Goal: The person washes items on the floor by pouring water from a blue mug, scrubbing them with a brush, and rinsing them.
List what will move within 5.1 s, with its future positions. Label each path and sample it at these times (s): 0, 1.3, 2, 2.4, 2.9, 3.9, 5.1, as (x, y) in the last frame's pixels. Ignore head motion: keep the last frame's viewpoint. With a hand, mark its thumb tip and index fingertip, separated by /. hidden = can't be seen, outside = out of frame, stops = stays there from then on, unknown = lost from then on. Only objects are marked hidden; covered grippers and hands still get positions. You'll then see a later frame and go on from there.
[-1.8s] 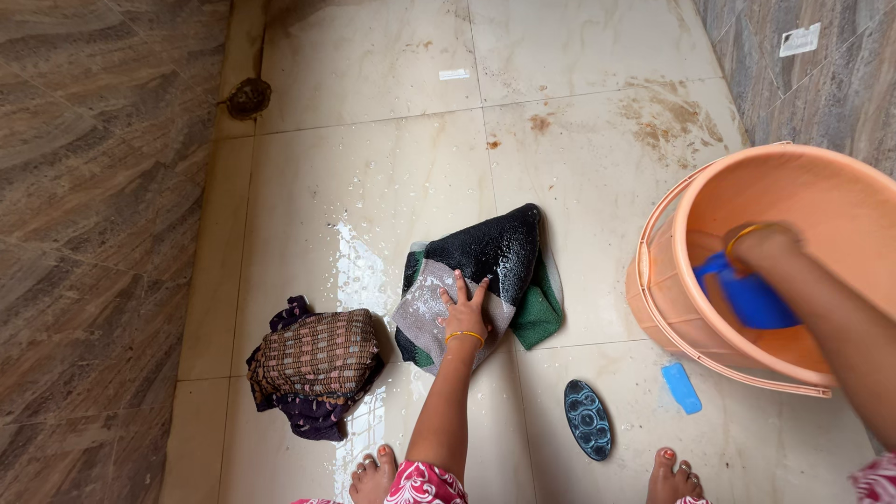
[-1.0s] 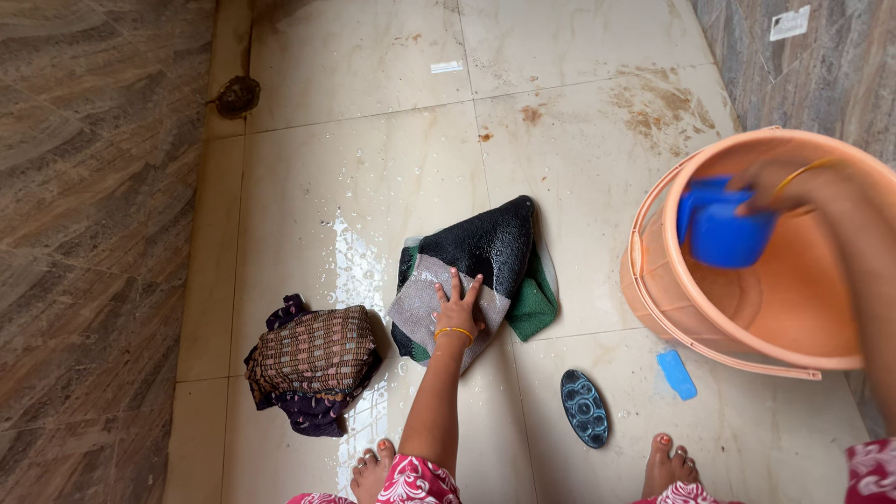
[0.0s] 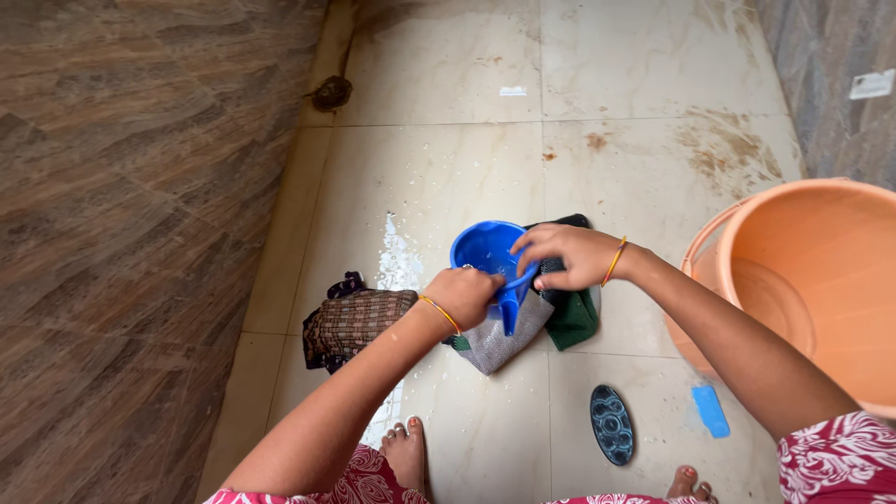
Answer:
blue plastic mug: (493, 262) (460, 287) (464, 287) (469, 290) (449, 290) (471, 277) (444, 275)
black, grey and green cloth: (539, 301) (539, 301) (539, 301) (539, 301) (539, 301) (539, 301) (538, 272)
left hand: (492, 301)/(496, 293) (495, 318)/(482, 303) (487, 319)/(477, 309) (478, 325)/(474, 312) (483, 312)/(474, 305) (494, 301)/(485, 297) (457, 299)/(451, 290)
right hand: (540, 287)/(525, 277) (515, 248)/(506, 260) (498, 266)/(482, 271) (478, 352)/(479, 301) (484, 298)/(490, 297) (500, 317)/(501, 296) (540, 256)/(555, 228)

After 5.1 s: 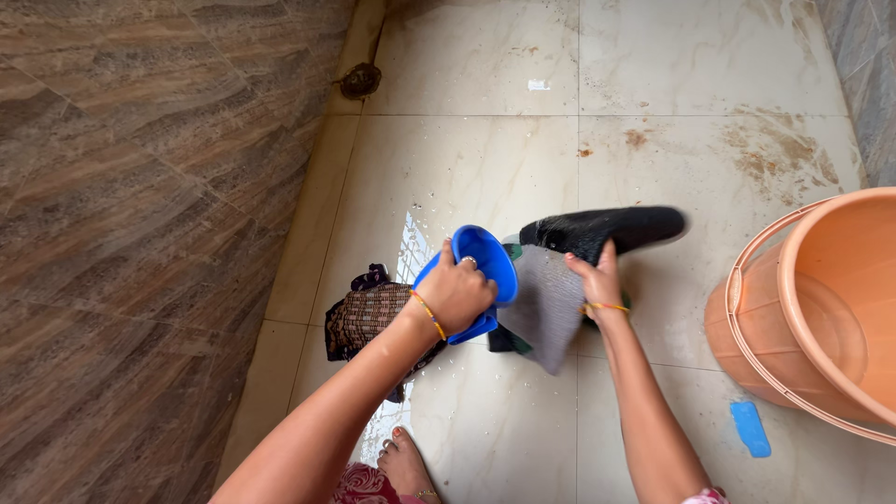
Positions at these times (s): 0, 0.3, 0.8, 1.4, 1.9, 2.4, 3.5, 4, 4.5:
blue plastic mug: (469, 276) (462, 273) (482, 306) (505, 288) (500, 298) (500, 298) (485, 303) stops
black, grey and green cloth: (570, 277) (564, 288) (568, 299) (568, 299) (565, 306) (564, 305) (587, 286) (580, 289) (575, 280)
left hand: (482, 302)/(476, 292) (469, 295)/(467, 287) (528, 333)/(520, 322) (513, 317)/(509, 306) (507, 328)/(503, 319) (508, 326)/(502, 317) (488, 331)/(487, 324) stops
right hand: (568, 258)/(584, 229) (563, 284)/(567, 263) (545, 278)/(531, 287) (565, 260)/(576, 250) (555, 318)/(593, 298) (571, 289)/(592, 283) (547, 310)/(571, 293) (573, 279)/(587, 266) (572, 247)/(600, 224)

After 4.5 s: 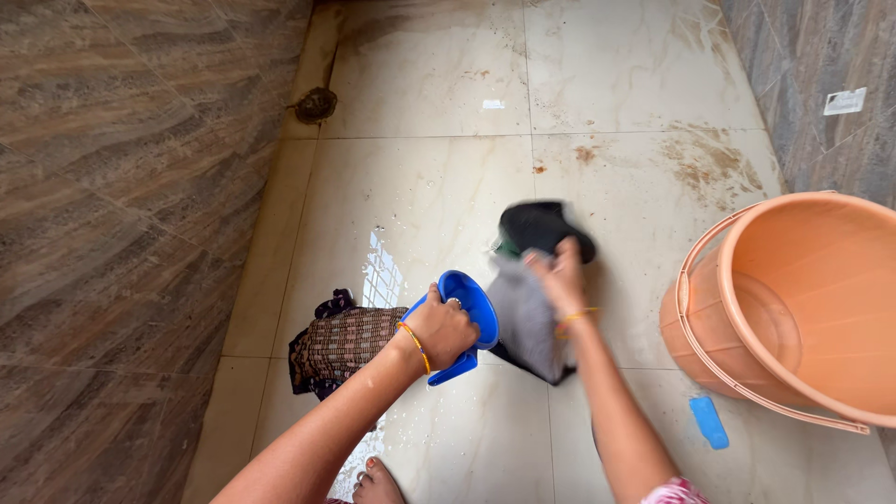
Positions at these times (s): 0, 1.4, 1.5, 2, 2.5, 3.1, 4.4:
blue plastic mug: (455, 319) (468, 320) (461, 306) (457, 297) (455, 303) (454, 311) (453, 335)
black, grey and green cloth: (538, 287) (537, 312) (537, 312) (537, 312) (534, 303) (534, 301) (541, 312)
left hand: (460, 345)/(458, 338) (518, 352)/(515, 333) (504, 340)/(499, 327) (475, 325)/(470, 314) (472, 328)/(466, 320) (471, 334)/(467, 324) (495, 359)/(485, 354)
right hand: (535, 257)/(560, 233) (514, 294)/(490, 295) (519, 294)/(497, 291) (541, 253)/(538, 241) (508, 316)/(528, 318) (530, 291)/(535, 295) (499, 298)/(505, 302)

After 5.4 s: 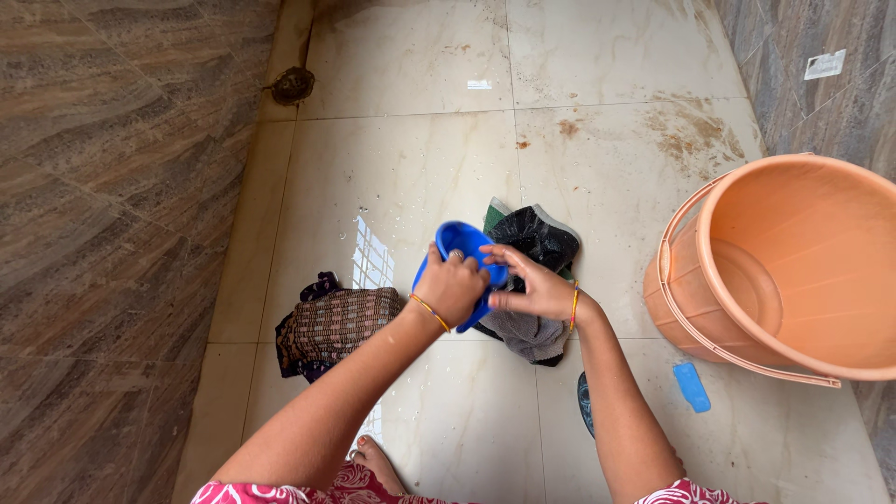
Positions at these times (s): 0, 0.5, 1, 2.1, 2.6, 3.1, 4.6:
blue plastic mug: (463, 266) (553, 233) (788, 259) (747, 232) (597, 292) (613, 293) (619, 273)
black, grey and green cloth: (532, 283) (532, 283) (532, 283) (515, 278) (510, 278) (521, 282) (523, 238)
left hand: (480, 294)/(476, 275) (475, 277)/(501, 236) (534, 300)/(557, 278) (526, 329)/(526, 281) (523, 296)/(523, 281) (486, 278)/(490, 259) (479, 212)/(496, 176)
right hand: (490, 306)/(483, 252) (577, 248)/(564, 234) (765, 234)/(760, 212) (763, 239)/(748, 226) (602, 301)/(585, 302) (630, 310)/(614, 306) (625, 293)/(610, 286)

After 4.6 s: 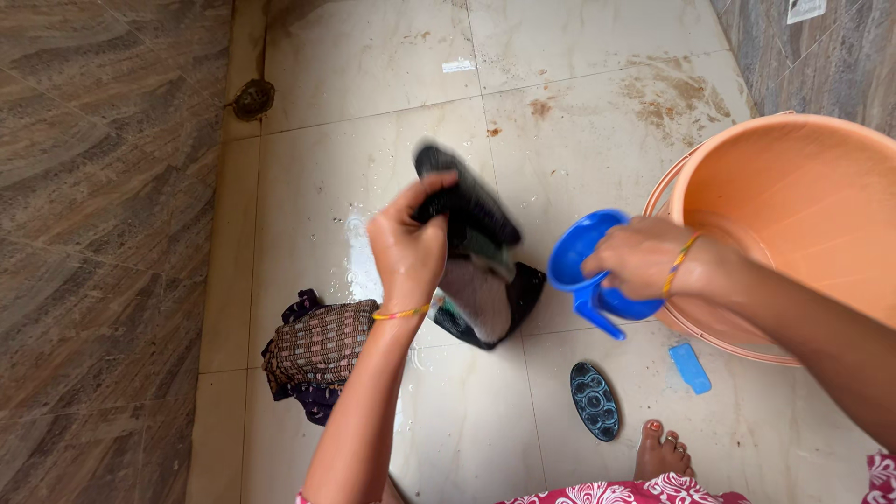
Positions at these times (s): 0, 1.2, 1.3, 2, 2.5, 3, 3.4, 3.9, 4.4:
blue plastic mug: (602, 266) (538, 302) (557, 284) (578, 297) (681, 265) (724, 284) (701, 283) (761, 207) (581, 320)
black, grey and green cloth: (476, 255) (480, 270) (473, 266) (473, 284) (482, 280) stops
left hand: (437, 222)/(449, 182) (486, 308)/(491, 297) (479, 300)/(484, 287) (515, 345)/(513, 302) (521, 335)/(521, 303) (516, 340)/(515, 303) (511, 341)/(512, 304) (517, 338)/(516, 304) (522, 342)/(521, 304)
right hand: (609, 287)/(594, 280) (526, 329)/(518, 325) (549, 301)/(529, 293) (574, 324)/(559, 313) (666, 273)/(617, 251) (702, 272)/(701, 259) (684, 276)/(674, 266) (772, 217)/(762, 204) (585, 348)/(583, 337)

